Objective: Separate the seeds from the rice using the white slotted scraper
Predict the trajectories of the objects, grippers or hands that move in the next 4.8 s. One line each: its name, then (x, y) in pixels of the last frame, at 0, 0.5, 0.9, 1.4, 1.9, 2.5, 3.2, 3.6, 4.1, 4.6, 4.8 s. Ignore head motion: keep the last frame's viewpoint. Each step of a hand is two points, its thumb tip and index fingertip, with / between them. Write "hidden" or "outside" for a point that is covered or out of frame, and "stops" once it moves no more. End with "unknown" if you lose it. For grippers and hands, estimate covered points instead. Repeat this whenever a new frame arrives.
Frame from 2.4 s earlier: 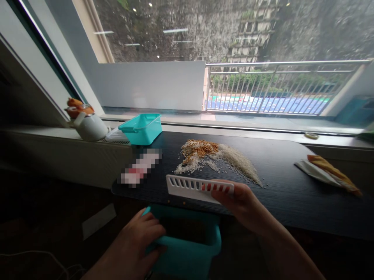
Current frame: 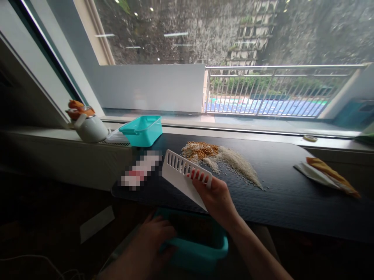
white slotted scraper: (187, 179) (222, 171) (213, 164) (209, 165) (187, 173) (212, 179) (215, 163) (215, 165) (214, 165) (198, 176) (201, 188)
teal plastic basket: (191, 239) (191, 239) (191, 239) (191, 240) (169, 236) (177, 238) (193, 241) (193, 241) (194, 241) (185, 239) (184, 239)
left hand: (169, 248)/(174, 250) (166, 250)/(176, 246) (167, 247)/(173, 250) (167, 246)/(171, 251) (144, 243)/(146, 248) (151, 245)/(157, 247) (168, 249)/(175, 248) (169, 247)/(175, 248) (170, 246)/(174, 249) (162, 242)/(164, 248) (161, 242)/(164, 248)
right hand: (194, 178)/(188, 175) (228, 170)/(225, 168) (221, 164)/(216, 162) (217, 167)/(213, 167) (197, 174)/(191, 174) (220, 178)/(215, 175) (222, 164)/(218, 163) (223, 165)/(219, 165) (221, 166)/(217, 167) (210, 177)/(203, 176) (215, 187)/(208, 187)

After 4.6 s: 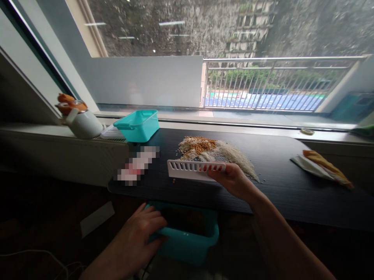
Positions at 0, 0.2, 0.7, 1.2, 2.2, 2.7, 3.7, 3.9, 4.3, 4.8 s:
white slotted scraper: (196, 170) (199, 182) (210, 151) (201, 152) (205, 159) (204, 159) (225, 154) (221, 152) (219, 156) (223, 156)
teal plastic basket: (183, 232) (182, 232) (187, 232) (187, 231) (187, 232) (188, 232) (193, 233) stops
left hand: (160, 235)/(163, 241) (159, 235)/(163, 241) (164, 238)/(168, 239) (163, 239)/(172, 236) (166, 238)/(171, 238) (166, 237)/(169, 241) (168, 238)/(173, 240) (167, 239)/(174, 240) stops
right hand: (208, 171)/(201, 170) (213, 181)/(205, 181) (219, 152)/(215, 153) (208, 150)/(205, 154) (215, 158)/(211, 159) (214, 158)/(210, 160) (234, 158)/(228, 157) (227, 152)/(224, 152) (228, 157)/(222, 156) (233, 159)/(227, 158)

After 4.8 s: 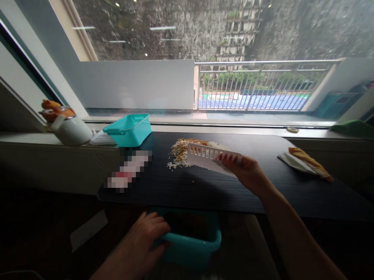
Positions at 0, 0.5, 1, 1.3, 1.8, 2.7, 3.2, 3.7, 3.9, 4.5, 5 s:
white slotted scraper: (213, 158) (211, 159) (216, 188) (214, 196) (229, 168) (218, 158) (213, 159) (215, 161) stops
right hand: (222, 160)/(217, 160) (220, 161)/(216, 160) (228, 190)/(220, 187) (227, 205)/(217, 201) (233, 170)/(229, 165) (224, 155)/(222, 151) (219, 153)/(217, 151) (222, 156)/(219, 154) (222, 157)/(219, 155) (224, 159)/(222, 157) (222, 157)/(219, 154)

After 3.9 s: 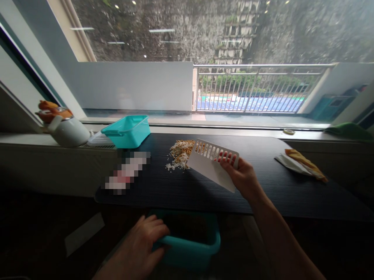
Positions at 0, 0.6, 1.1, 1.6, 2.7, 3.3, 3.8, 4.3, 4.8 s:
white slotted scraper: (213, 164) (214, 165) (212, 164) (212, 164) (163, 181) (214, 160) (214, 162) (207, 179) (218, 167)
teal plastic basket: (184, 240) (185, 240) (185, 239) (184, 238) (149, 239) (187, 242) (184, 238) stops
left hand: (159, 247)/(166, 249) (158, 247)/(167, 246) (159, 248)/(166, 247) (158, 246)/(165, 246) (125, 247)/(129, 252) (160, 245)/(164, 249) (160, 243)/(166, 245) stops
right hand: (220, 158)/(218, 156) (222, 160)/(220, 159) (220, 158)/(217, 156) (220, 161)/(218, 159) (173, 182)/(166, 182) (218, 161)/(216, 160) (220, 160)/(217, 158) (218, 181)/(211, 179) (225, 166)/(223, 166)

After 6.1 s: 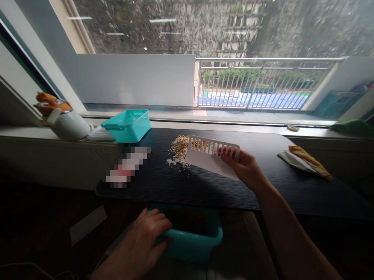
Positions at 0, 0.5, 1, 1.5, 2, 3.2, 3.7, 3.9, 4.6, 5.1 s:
white slotted scraper: (213, 156) (214, 156) (215, 157) (215, 162) (204, 164) (207, 166) (221, 185) (213, 161) (210, 152) (210, 153)
teal plastic basket: (187, 233) (187, 232) (186, 232) (177, 231) (156, 233) (186, 234) (185, 229) stops
left hand: (162, 239)/(170, 239) (162, 240)/(170, 239) (162, 239)/(170, 237) (155, 234)/(160, 238) (142, 231)/(139, 229) (163, 235)/(168, 235) (167, 234)/(166, 230) unknown
right hand: (221, 154)/(218, 152) (223, 153)/(220, 151) (226, 155)/(223, 152) (224, 161)/(220, 159) (221, 166)/(214, 164) (217, 166)/(211, 165) (243, 191)/(229, 187) (225, 168)/(217, 164) (216, 154)/(213, 154) (217, 153)/(213, 154)

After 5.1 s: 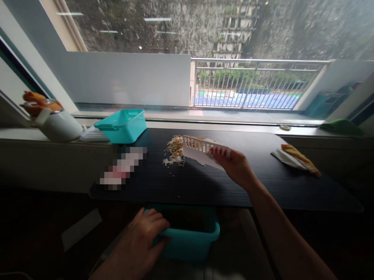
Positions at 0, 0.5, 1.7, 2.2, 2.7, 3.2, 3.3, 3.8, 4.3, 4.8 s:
white slotted scraper: (206, 152) (203, 151) (201, 180) (217, 176) (199, 165) (228, 154) (226, 152) (213, 147) (208, 149) (212, 150)
teal plastic basket: (183, 231) (183, 231) (175, 233) (177, 231) (180, 230) stops
left hand: (163, 238)/(168, 237) (163, 237)/(168, 237) (152, 238)/(157, 238) (154, 235)/(161, 236) (160, 234)/(167, 235) (160, 236)/(168, 235) (160, 238)/(168, 236) (164, 238)/(168, 239) (161, 242)/(167, 241) (161, 241)/(167, 240)
right hand: (213, 153)/(209, 154) (211, 152)/(207, 152) (213, 184)/(206, 182) (222, 177)/(218, 174) (206, 162)/(204, 160) (233, 155)/(232, 151) (231, 155)/(230, 150) (222, 156)/(220, 154) (218, 157)/(217, 153) (221, 158)/(222, 155)

